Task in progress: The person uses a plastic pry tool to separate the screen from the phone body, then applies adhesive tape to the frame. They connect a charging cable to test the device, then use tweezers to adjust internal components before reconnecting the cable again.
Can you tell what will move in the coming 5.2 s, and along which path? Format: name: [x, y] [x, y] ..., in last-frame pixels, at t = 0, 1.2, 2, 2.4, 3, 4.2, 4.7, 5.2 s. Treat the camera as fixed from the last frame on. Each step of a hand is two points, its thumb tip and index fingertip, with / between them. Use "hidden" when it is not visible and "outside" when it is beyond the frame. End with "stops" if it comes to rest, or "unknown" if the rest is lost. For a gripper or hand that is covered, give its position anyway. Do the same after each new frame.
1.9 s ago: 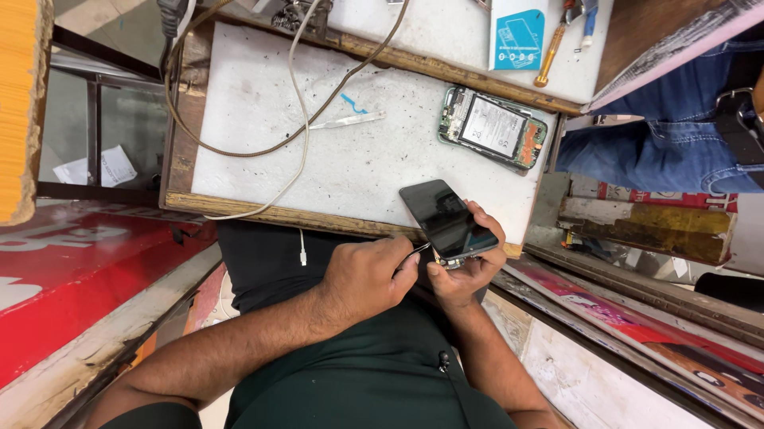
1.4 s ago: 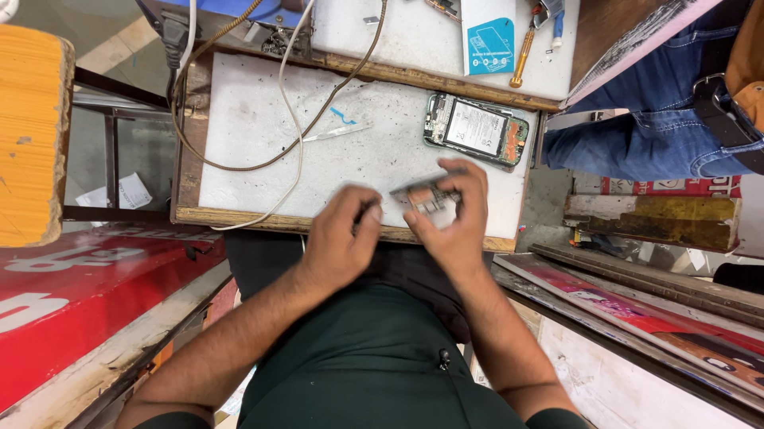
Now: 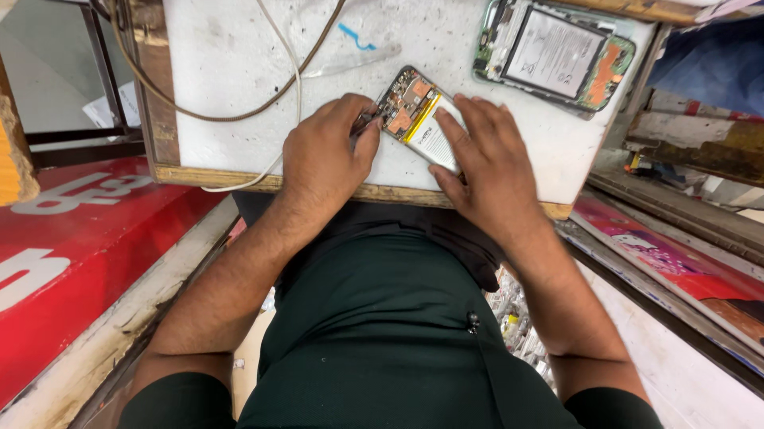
black smartphone with exposed yellow-edged battery: [427, 122] [427, 122] [443, 127] [427, 97] [433, 96] [450, 85] [406, 77] [404, 71]
white charging cable: [297, 107] [297, 107] [262, 154] [281, 151] [283, 151] [297, 151] [333, 239] [331, 241]
metal tweezers: [364, 122] hidden [358, 9] stops
left hand: [375, 125]/[369, 109] [337, 69]/[333, 72] [332, 237]/[336, 222] [382, 185]/[371, 162] [387, 177]/[379, 157] [454, 148]/[445, 59] [372, 22]/[453, 44] [370, 14]/[445, 32]
right hand: [433, 171]/[441, 108] [425, 165]/[434, 102] [451, 121]/[442, 95] [449, 103]/[442, 71] [457, 105]/[448, 67] [489, 112]/[454, 80] [510, 119]/[458, 95] [462, 122]/[459, 104]

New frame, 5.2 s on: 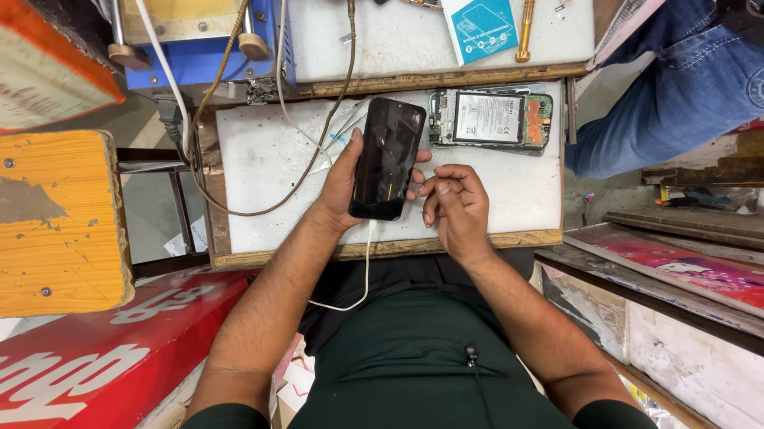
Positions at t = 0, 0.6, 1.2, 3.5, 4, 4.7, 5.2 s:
left hand: [352, 127]/[411, 126] [354, 127]/[408, 126] [357, 128]/[408, 129] [366, 125]/[415, 128] stops
right hand: [443, 185]/[438, 173] [420, 193]/[418, 186] [431, 183]/[425, 181] unknown

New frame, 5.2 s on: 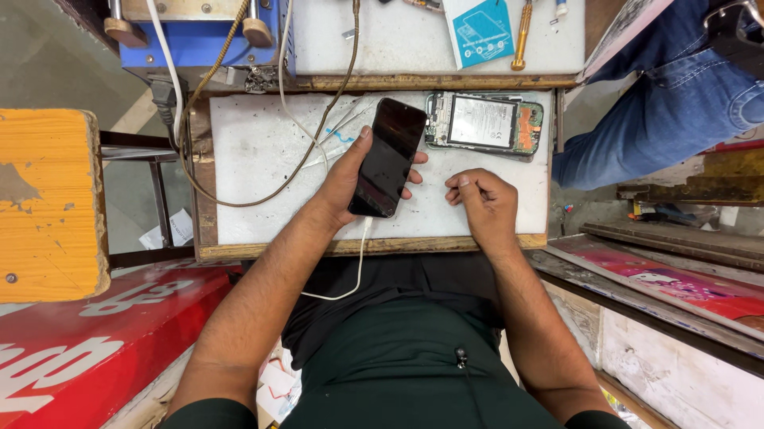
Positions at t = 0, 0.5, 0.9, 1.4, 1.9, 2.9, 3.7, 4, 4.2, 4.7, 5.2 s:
black smartphone with exposed yellow-edged battery: [387, 157] [384, 159] [385, 159] [386, 160] [387, 161] [386, 161] [385, 161] [387, 162] [383, 164] [256, 177] [365, 158]
white charging cable: [350, 292] [350, 290] [350, 290] [350, 290] [350, 291] [349, 290] [348, 291] [349, 291] [344, 293] [221, 246] [234, 194]
right hand: [462, 177]/[451, 182] [459, 177]/[448, 182] [457, 178]/[447, 183] [458, 178]/[447, 182] [460, 177]/[449, 181] [460, 178]/[449, 181] [456, 176]/[446, 174] [442, 191]/[445, 191] [440, 192]/[447, 193] [442, 190]/[446, 190] [470, 174]/[469, 161]

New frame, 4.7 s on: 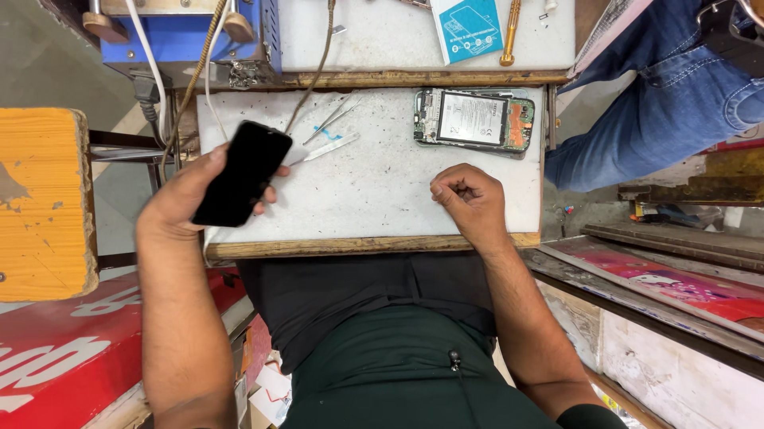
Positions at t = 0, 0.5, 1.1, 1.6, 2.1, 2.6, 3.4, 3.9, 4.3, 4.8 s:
black smartphone with exposed yellow-edged battery: [241, 174] [351, 155] [386, 188] stops
white charging cable: [208, 244] [221, 192] [222, 192] [218, 195] [216, 195] [182, 184] stops
left hand: [223, 152]/[274, 144] [359, 173]/[364, 139] [370, 207]/[365, 165] [336, 209]/[333, 194] [337, 192]/[330, 179] [408, 208]/[417, 201] [388, 215]/[413, 201] [392, 220]/[403, 209] [390, 219]/[408, 197] [397, 213]/[409, 197]
right hand: [433, 189]/[437, 189] [461, 172]/[461, 159] [462, 170]/[457, 161] [453, 171]/[449, 160] [454, 169]/[450, 156] [450, 168]/[443, 158] [448, 170]/[441, 161] [448, 171]/[442, 162] [449, 168]/[442, 160] [444, 191]/[438, 172]

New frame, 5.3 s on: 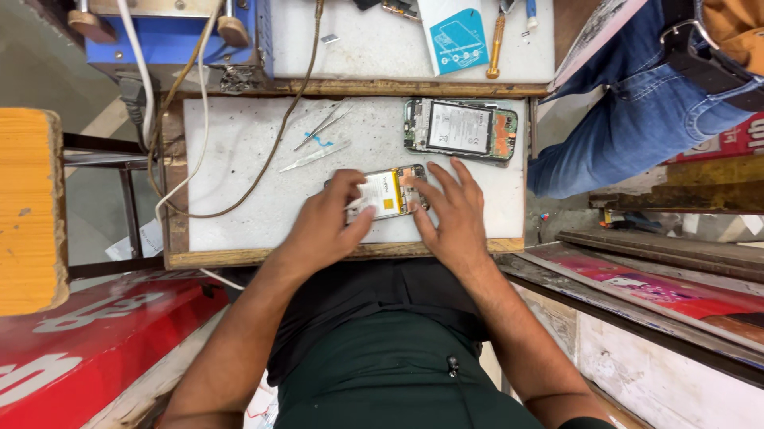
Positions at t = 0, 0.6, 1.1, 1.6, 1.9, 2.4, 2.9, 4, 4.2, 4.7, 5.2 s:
white charging cable: [168, 195] [171, 205] [164, 225] [162, 232] [164, 233] [166, 234] [168, 232] [158, 207] [166, 189] stops
left hand: [366, 210]/[360, 184] [306, 205]/[311, 193] [317, 217]/[317, 200] [321, 217]/[318, 207] [320, 216]/[319, 204] [321, 217]/[320, 206] [318, 219]/[317, 208] [318, 213]/[319, 204] [319, 213]/[321, 206] [322, 219]/[322, 204] [309, 217]/[322, 203]
right hand: [415, 206]/[414, 182] [419, 210]/[411, 191] [416, 223]/[413, 207] [414, 220]/[416, 210] [414, 219]/[417, 209] [415, 219]/[417, 210] [415, 222]/[416, 212] [416, 215]/[418, 206] [416, 217]/[418, 208] [415, 218]/[417, 209] [408, 229]/[417, 206]

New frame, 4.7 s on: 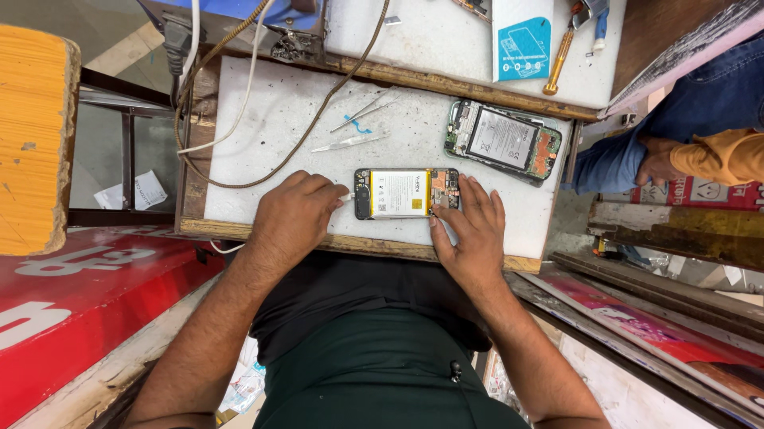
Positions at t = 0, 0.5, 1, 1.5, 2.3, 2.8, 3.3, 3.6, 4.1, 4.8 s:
black smartphone with exposed yellow-edged battery: [406, 193] [405, 194] [406, 188] [419, 192] [416, 138] [418, 145] [418, 147] [420, 148] [411, 135] [412, 136]
left hand: [341, 206]/[343, 191] [328, 202]/[344, 190] [328, 186]/[343, 180] [401, 217]/[430, 173] [384, 111]/[434, 124] [382, 115]/[438, 129] [378, 116]/[438, 131] [382, 119]/[439, 134] [373, 108]/[431, 119] [374, 108]/[429, 117]
right hand: [433, 221]/[437, 212] [425, 231]/[437, 209] [427, 233]/[440, 203] [467, 208]/[481, 180] [476, 210]/[484, 189] [461, 214]/[467, 197] [454, 216]/[457, 200] [451, 216]/[454, 202] [449, 217]/[449, 204] [418, 225]/[428, 192]

